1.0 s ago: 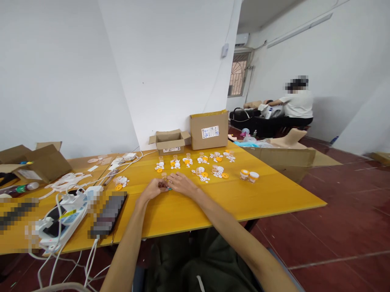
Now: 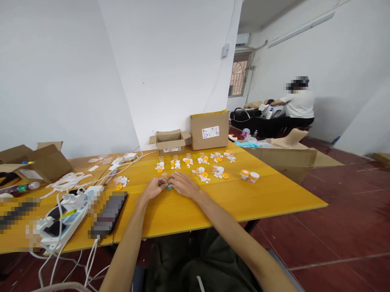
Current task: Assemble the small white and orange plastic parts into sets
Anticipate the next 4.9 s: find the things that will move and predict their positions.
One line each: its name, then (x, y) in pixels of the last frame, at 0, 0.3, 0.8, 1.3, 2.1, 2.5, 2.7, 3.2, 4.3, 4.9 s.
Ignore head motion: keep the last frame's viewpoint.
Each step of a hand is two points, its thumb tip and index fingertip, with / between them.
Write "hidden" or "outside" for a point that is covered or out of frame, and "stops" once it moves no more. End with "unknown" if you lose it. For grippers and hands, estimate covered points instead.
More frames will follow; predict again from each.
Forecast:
teal plastic cap: (170, 187) (170, 186) (169, 183) (183, 174) (181, 180) (181, 183) (179, 181) hidden hidden hidden
left hand: (169, 185)/(167, 187) (165, 184)/(166, 186) (164, 187)/(166, 188) (164, 186)/(166, 188) (167, 186)/(168, 187) (167, 183)/(166, 185) (160, 174)/(160, 177) (149, 169)/(151, 172) (139, 171)/(142, 171) (141, 171)/(145, 173)
right hand: (168, 187)/(168, 186) (167, 191)/(168, 187) (168, 185)/(168, 183) (182, 175)/(180, 175) (181, 182)/(181, 182) (179, 181)/(180, 179) (171, 183)/(171, 173) (159, 189)/(157, 175) (139, 176)/(139, 172) (138, 169)/(137, 166)

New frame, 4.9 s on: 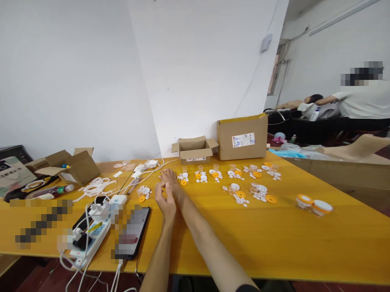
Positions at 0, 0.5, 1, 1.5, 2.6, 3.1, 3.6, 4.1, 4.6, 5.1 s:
small orange and white cup assembly: (303, 202) (303, 202) (303, 202) (303, 202) (303, 202) (303, 202) (303, 202) (303, 202) (302, 200) (282, 207)
left hand: (166, 184)/(169, 186) (158, 185)/(165, 186) (173, 195)/(175, 192) (175, 189)/(172, 184) (176, 188)/(172, 182) (176, 188)/(174, 183) (179, 189)/(179, 185) (183, 189)/(182, 184) (183, 187)/(184, 179) (196, 190)/(200, 185)
right hand: (160, 178)/(158, 174) (159, 172)/(156, 170) (170, 170)/(164, 172) (185, 183)/(176, 187) (186, 199)/(185, 207) (182, 224)/(178, 215) (209, 242)/(198, 219) (218, 240)/(207, 221) (293, 194)/(293, 189) (277, 206)/(273, 201)

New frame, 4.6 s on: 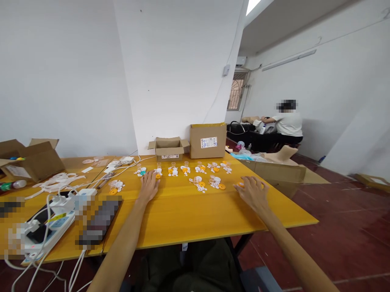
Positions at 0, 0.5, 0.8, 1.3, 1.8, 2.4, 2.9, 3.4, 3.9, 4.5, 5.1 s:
small orange and white cup assembly: (240, 186) (228, 191) (187, 200) (176, 193) (174, 189) stops
left hand: (156, 181)/(158, 174) (167, 182)/(171, 178) (171, 184)/(175, 179) (180, 195)/(183, 185) (176, 189)/(178, 186) stops
right hand: (235, 182)/(237, 179) (225, 191)/(223, 188) (185, 204)/(183, 196) (205, 189)/(203, 181) (205, 178)/(213, 169) (211, 177)/(210, 176) (219, 176)/(218, 176) (210, 178)/(213, 173) (211, 175)/(210, 173) (189, 181)/(189, 181) (197, 179)/(196, 180)

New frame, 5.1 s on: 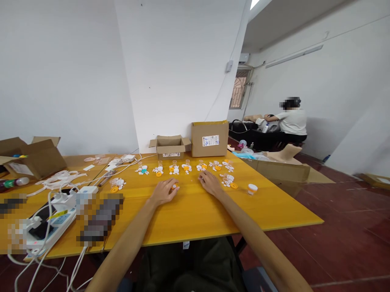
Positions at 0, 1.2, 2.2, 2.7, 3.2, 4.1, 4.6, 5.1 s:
small orange and white cup assembly: (175, 187) (174, 188) (168, 179) (173, 183) (172, 185) (168, 189) stops
left hand: (177, 188)/(179, 185) (177, 189)/(178, 188) (173, 181)/(173, 178) (174, 182)/(174, 182) (173, 180)/(172, 185) (170, 193)/(169, 189) stops
right hand: (198, 178)/(197, 179) (195, 180)/(194, 183) (170, 188)/(169, 183) (170, 186)/(171, 185) (171, 188)/(170, 186) (166, 195)/(167, 189) (167, 190)/(166, 187) (167, 189)/(166, 185)

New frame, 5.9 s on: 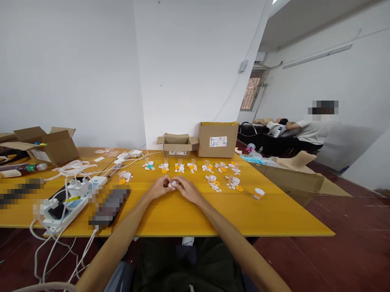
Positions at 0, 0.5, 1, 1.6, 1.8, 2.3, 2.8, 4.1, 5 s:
right hand: (172, 184)/(170, 182) (172, 184)/(170, 182) (171, 184)/(171, 182) (172, 184)/(170, 181) (172, 184)/(171, 183) (171, 185)/(170, 183) (171, 186)/(170, 181) (184, 180)/(182, 174) (184, 178)/(184, 175)

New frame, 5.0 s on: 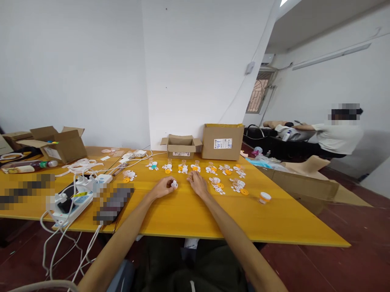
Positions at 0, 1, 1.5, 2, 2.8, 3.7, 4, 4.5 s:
right hand: (187, 179)/(187, 176) (178, 182)/(178, 180) (175, 184)/(177, 182) (174, 187)/(175, 184) stops

